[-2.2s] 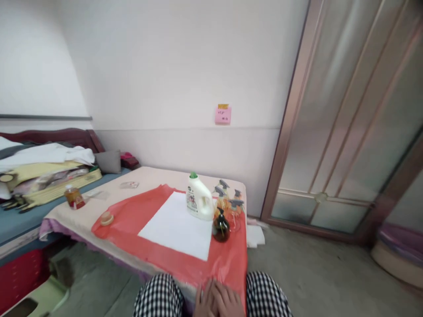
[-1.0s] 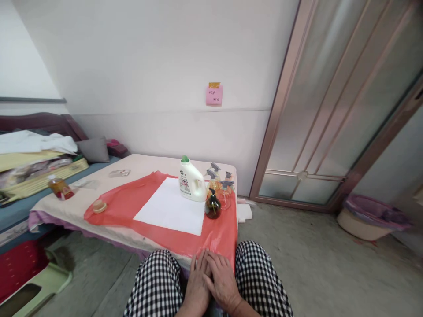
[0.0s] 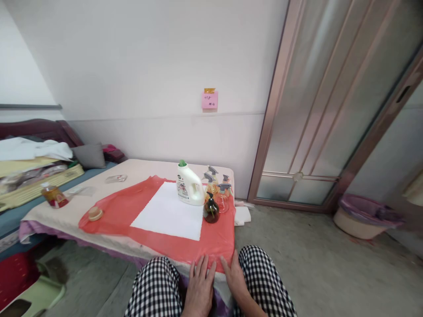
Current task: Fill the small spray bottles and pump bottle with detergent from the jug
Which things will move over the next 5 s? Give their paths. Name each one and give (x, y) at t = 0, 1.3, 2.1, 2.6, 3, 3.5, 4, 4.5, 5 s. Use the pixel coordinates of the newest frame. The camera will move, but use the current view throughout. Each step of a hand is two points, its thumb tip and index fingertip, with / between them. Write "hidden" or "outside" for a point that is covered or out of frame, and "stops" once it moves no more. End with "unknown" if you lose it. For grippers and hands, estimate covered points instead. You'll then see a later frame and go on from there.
left hand: (205, 279)/(216, 262) (210, 283)/(216, 269) (209, 281)/(217, 270) (210, 280)/(217, 269) (209, 274)/(209, 258) (187, 255)/(170, 235) (187, 254)/(174, 236) (179, 240)/(182, 243) (186, 250)/(188, 244)
right hand: (224, 256)/(232, 246) (217, 268)/(215, 257) (222, 268)/(227, 253) (223, 304)/(220, 275) (222, 296)/(214, 280) (225, 266)/(229, 231) (226, 265)/(229, 232) (219, 246)/(222, 232) (211, 252)/(212, 241)

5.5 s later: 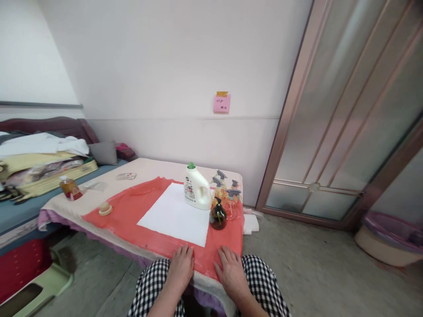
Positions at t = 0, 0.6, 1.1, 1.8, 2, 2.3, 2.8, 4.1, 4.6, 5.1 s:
white detergent jug with green spout: (196, 188) (196, 188) (196, 188) (196, 188) (196, 188) (196, 188) (196, 188) (198, 187) (192, 190) (181, 200)
left hand: (190, 256)/(193, 250) (191, 256)/(193, 249) (190, 256)/(192, 249) (190, 256)/(193, 249) (190, 256)/(193, 251) (190, 255)/(193, 250) (190, 256)/(193, 251) (195, 173)/(183, 167) (188, 173)/(181, 172) (177, 178)/(168, 178)

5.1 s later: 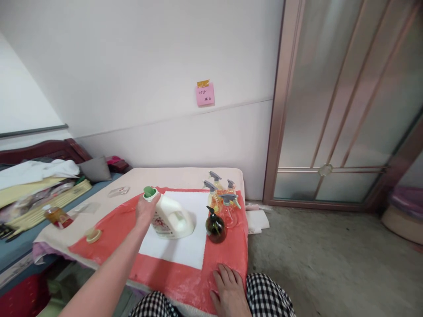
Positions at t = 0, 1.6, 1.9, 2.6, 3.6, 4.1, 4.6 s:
dark green pump bottle: (215, 228) hidden outside outside outside (199, 289) (209, 253)
black pump head with tube: (211, 211) hidden outside outside outside (156, 260) (177, 225)

